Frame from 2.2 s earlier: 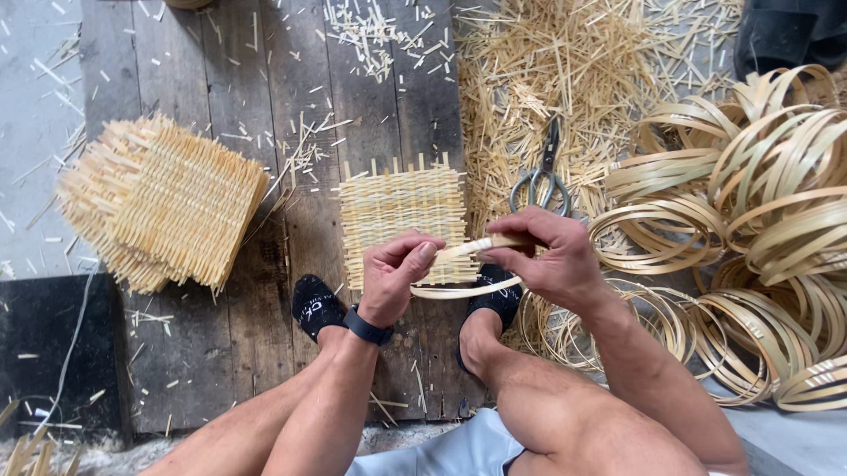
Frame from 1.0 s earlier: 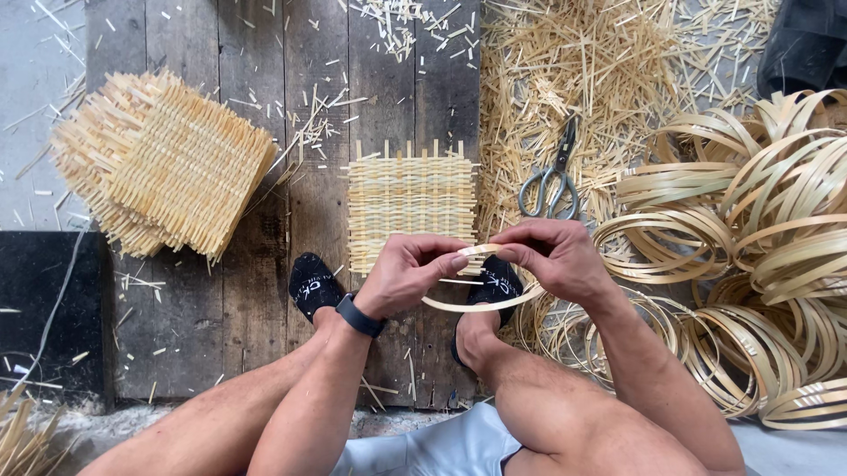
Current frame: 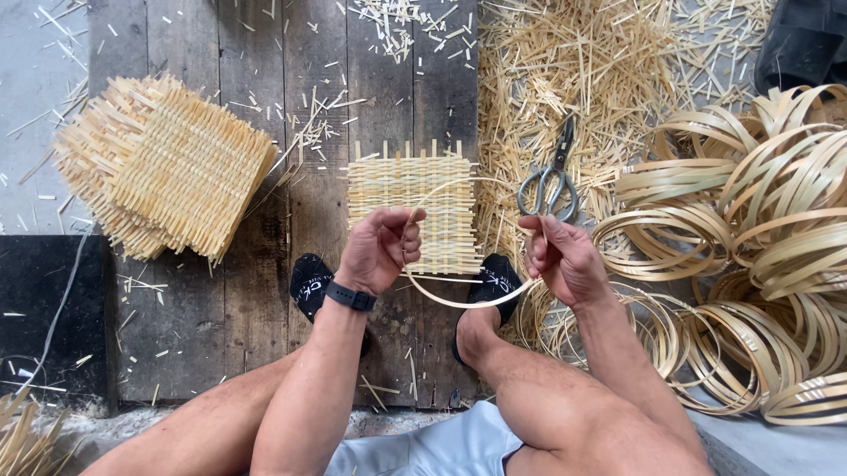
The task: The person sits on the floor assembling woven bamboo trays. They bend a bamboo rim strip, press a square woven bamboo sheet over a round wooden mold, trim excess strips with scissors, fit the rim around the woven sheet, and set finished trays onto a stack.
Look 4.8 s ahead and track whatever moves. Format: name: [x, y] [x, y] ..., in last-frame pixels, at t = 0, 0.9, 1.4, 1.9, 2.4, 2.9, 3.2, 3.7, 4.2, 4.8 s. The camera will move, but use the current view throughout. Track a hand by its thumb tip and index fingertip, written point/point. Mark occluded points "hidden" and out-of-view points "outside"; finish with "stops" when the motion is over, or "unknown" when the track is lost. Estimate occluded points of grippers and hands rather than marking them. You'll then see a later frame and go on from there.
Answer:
bamboo rim hoop: [472, 242] [474, 294] [458, 209] [453, 206] [448, 233] [428, 216] [417, 218] [419, 220] stops
left hand: [400, 211]/[417, 219] [426, 179]/[432, 244] [379, 178]/[407, 185] [377, 181]/[385, 205] [391, 180]/[389, 204] [376, 185]/[385, 181] [368, 198]/[362, 190] [373, 214]/[366, 211] [373, 211]/[368, 209] [375, 211]/[373, 209]
right hand: [550, 219]/[523, 223] [450, 241]/[448, 228] [544, 185]/[518, 192] [537, 200]/[512, 212] [535, 196]/[509, 221] [497, 211]/[494, 200] [471, 216]/[477, 211] stops

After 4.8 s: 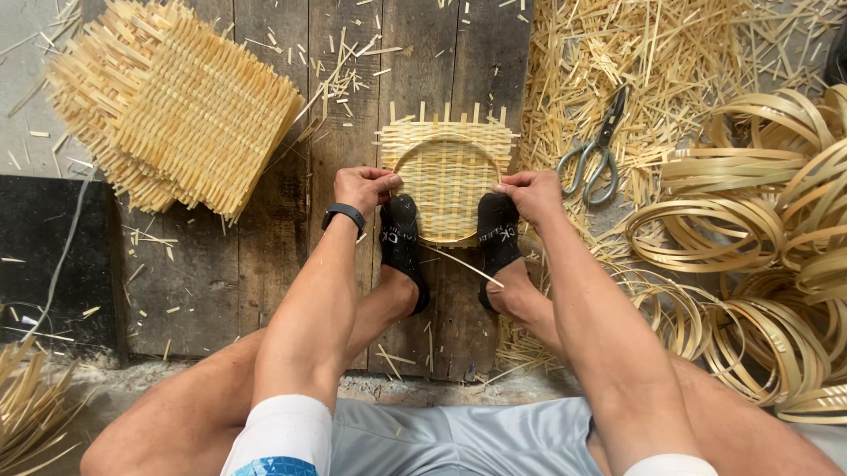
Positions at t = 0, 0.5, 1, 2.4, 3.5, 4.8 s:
bamboo rim hoop: [447, 189] [459, 189] [448, 198] [439, 189] [448, 191] [456, 206]
woven bamboo sheet: [446, 182] [459, 172] [447, 189] [449, 180] [455, 183] [464, 198]
round wooden mold: hidden hidden hidden [442, 184] [450, 192] [458, 208]
metal scissors: [598, 148] [598, 148] [598, 148] [589, 154] [511, 191] [522, 186]
left hand: [397, 175]/[394, 173] [452, 144]/[455, 138] [447, 139]/[445, 142] [479, 199]/[436, 150] [480, 222]/[447, 162] [473, 240]/[478, 175]
right hand: [497, 185]/[503, 181] [419, 253]/[420, 192] [464, 145]/[465, 134] [559, 186]/[580, 182] [524, 208]/[550, 195] [542, 196]/[562, 184]

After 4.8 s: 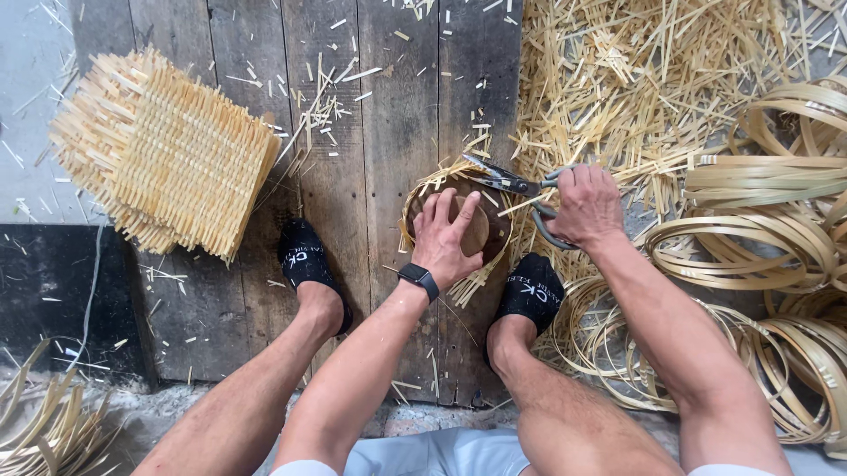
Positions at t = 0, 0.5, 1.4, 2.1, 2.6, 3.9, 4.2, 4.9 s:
left hand: [478, 256]/[477, 190] [473, 250]/[460, 184] [451, 263]/[473, 195] [463, 255]/[468, 189] [449, 258]/[474, 198] [482, 249]/[450, 182] [471, 256]/[474, 190] [444, 268]/[492, 216]
right hand: [555, 202]/[575, 189] [555, 198]/[570, 194] [556, 190]/[569, 194] [562, 187]/[561, 187] [551, 188]/[564, 185] [546, 201]/[570, 194] [550, 200]/[566, 193] [559, 200]/[571, 193]

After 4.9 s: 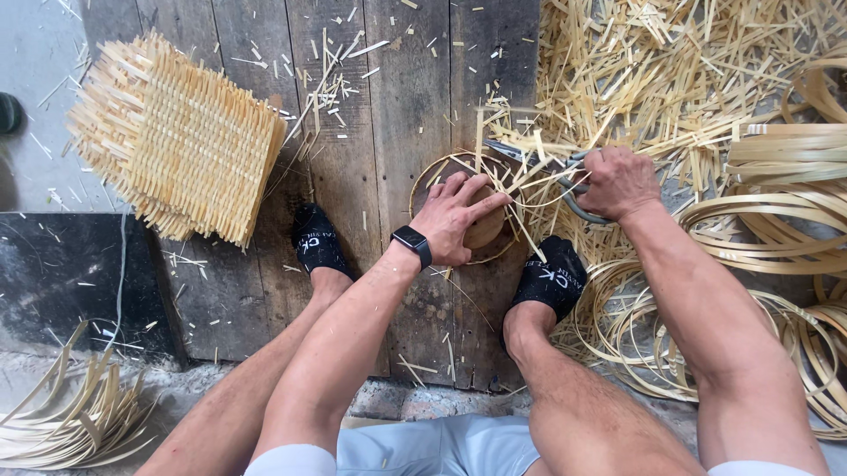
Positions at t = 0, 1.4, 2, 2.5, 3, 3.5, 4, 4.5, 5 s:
bamboo rim hoop: [466, 208] [464, 212] [482, 217] [478, 216] [480, 211] [482, 202] [485, 202] [423, 202] outside
woven bamboo sheet: hidden hidden hidden hidden hidden hidden hidden [423, 202] outside
round wooden mold: [470, 212] [463, 219] [482, 226] [477, 223] [479, 210] [481, 205] [494, 216] [575, 201] [584, 209]
metal scissors: [553, 164] [637, 127] stops
left hand: [460, 252]/[509, 197] [443, 172]/[425, 147] [504, 156]/[494, 151] [431, 174]/[427, 173] [431, 198]/[431, 198] [451, 227]/[457, 229] [457, 201]/[460, 184] [365, 188]/[383, 187] [368, 105]/[369, 101]
right hand: [583, 178]/[597, 170] [516, 231]/[559, 176] [520, 207]/[527, 201] [520, 224]/[527, 219] [528, 221]/[524, 220] [520, 223]/[522, 222] [474, 242]/[515, 197] [608, 223]/[573, 199] [614, 230]/[578, 217]

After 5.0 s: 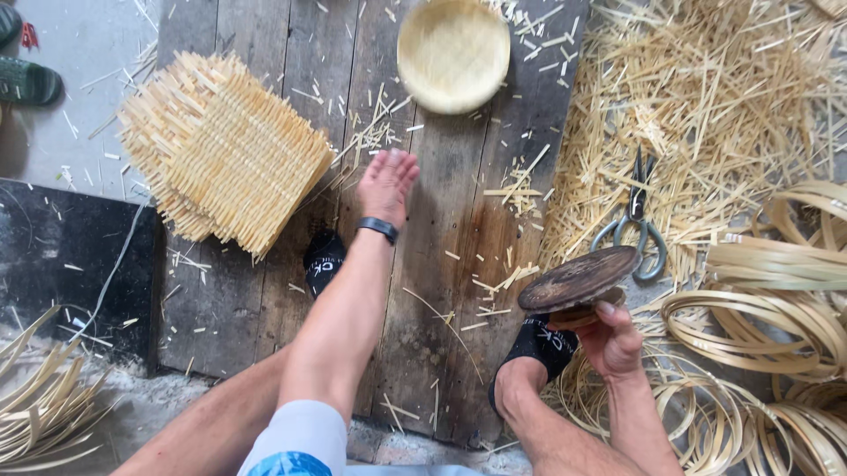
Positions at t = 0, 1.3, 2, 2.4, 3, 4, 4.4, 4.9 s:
bamboo rim hoop: [453, 54] hidden hidden hidden outside outside hidden hidden
woven bamboo sheet: [453, 54] hidden hidden hidden outside outside hidden hidden
round wooden mold: [580, 282] [473, 236] hidden hidden hidden hidden hidden hidden
woven bamboo sheet: [251, 161] [332, 143] [461, 241] [468, 244] stops
bamboo rim hoop: hidden hidden hidden hidden hidden [647, 338] [549, 269] [522, 295]
bundle of bamboo hoops: [752, 331] [752, 331] [752, 331] [752, 331] [784, 458] [734, 392] stops
left hand: [401, 152]/[402, 149] [360, 224]/[356, 202] [405, 240]/[397, 228] [376, 220]/[352, 202] [326, 210]/[304, 194] [414, 221]/[408, 205] [463, 220]/[490, 227] [463, 207]/[456, 233]
right hand: [605, 305]/[573, 288] [547, 262]/[532, 258] [514, 256]/[528, 242] [655, 289]/[699, 305] [663, 449]/[676, 437] [619, 416]/[620, 407] [646, 290]/[615, 278] [596, 246]/[575, 270]

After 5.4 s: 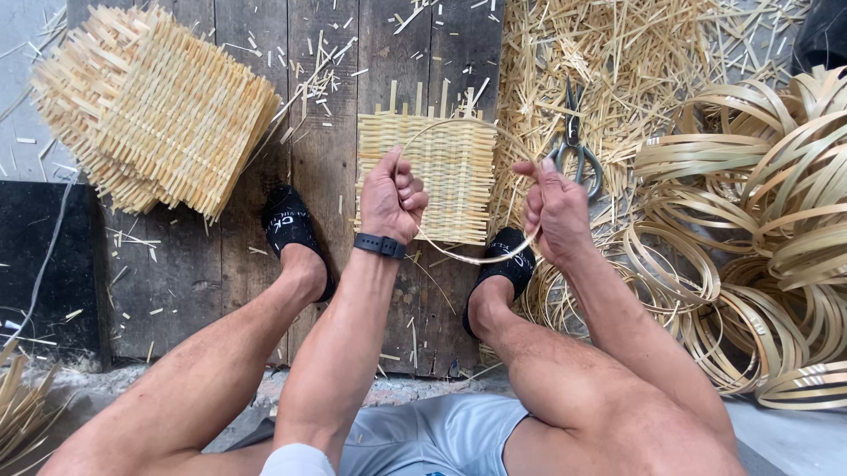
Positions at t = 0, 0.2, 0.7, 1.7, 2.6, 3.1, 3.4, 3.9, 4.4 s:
bamboo rim hoop: [468, 190] [456, 163] [499, 228] [475, 163] [434, 183] [427, 185] [425, 182] [431, 182] [440, 179]
left hand: [393, 147]/[399, 168] [377, 134]/[399, 144] [488, 225]/[492, 204] [397, 147]/[403, 131] [385, 171]/[378, 163] [376, 179]/[369, 173] [374, 176]/[368, 170] [381, 177]/[375, 172] [418, 141]/[416, 126]
right hand: [542, 159]/[517, 163] [486, 234]/[483, 205] [521, 228]/[514, 208] [549, 152]/[536, 137] [485, 177]/[489, 168] [477, 176]/[480, 171] [475, 172]/[478, 166] [477, 172]/[481, 166] [422, 229]/[420, 173]

